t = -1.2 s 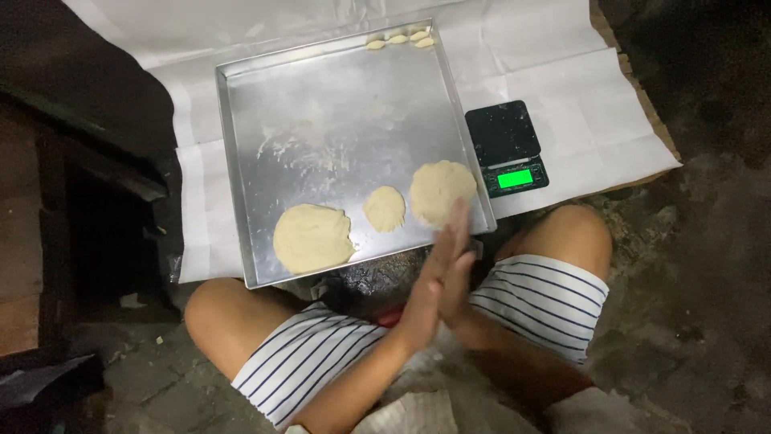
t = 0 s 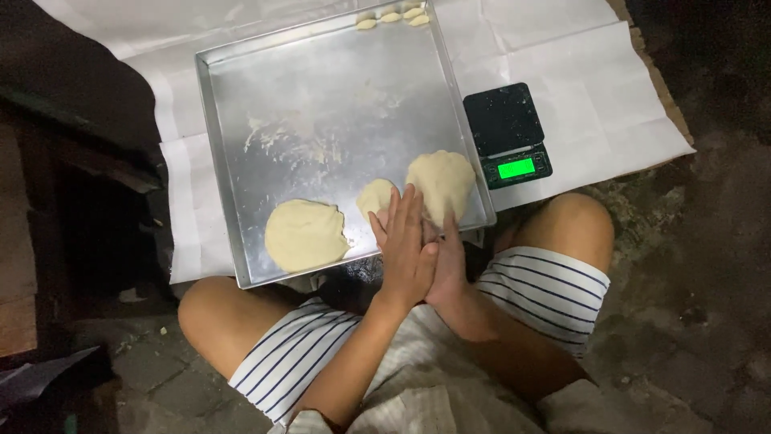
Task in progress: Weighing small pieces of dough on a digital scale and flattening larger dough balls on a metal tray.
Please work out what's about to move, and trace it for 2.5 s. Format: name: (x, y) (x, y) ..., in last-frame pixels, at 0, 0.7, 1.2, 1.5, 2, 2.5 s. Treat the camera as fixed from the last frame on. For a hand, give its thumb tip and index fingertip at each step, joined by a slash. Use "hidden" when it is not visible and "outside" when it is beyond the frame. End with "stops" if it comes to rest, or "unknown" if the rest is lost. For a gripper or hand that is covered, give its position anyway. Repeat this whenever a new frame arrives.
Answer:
small rolled dough piece: hidden (424, 238) (377, 52) hidden hidden hidden
left hand: (436, 249)/(417, 191) (424, 246)/(426, 234) (372, 58)/(370, 54) (381, 36)/(377, 34) (383, 38)/(382, 29) (385, 40)/(382, 30)
right hand: (460, 209)/(420, 200) (476, 194)/(437, 190) (565, 149)/(573, 133) (521, 159)/(530, 139) (498, 169)/(504, 151) (487, 171)/(490, 159)

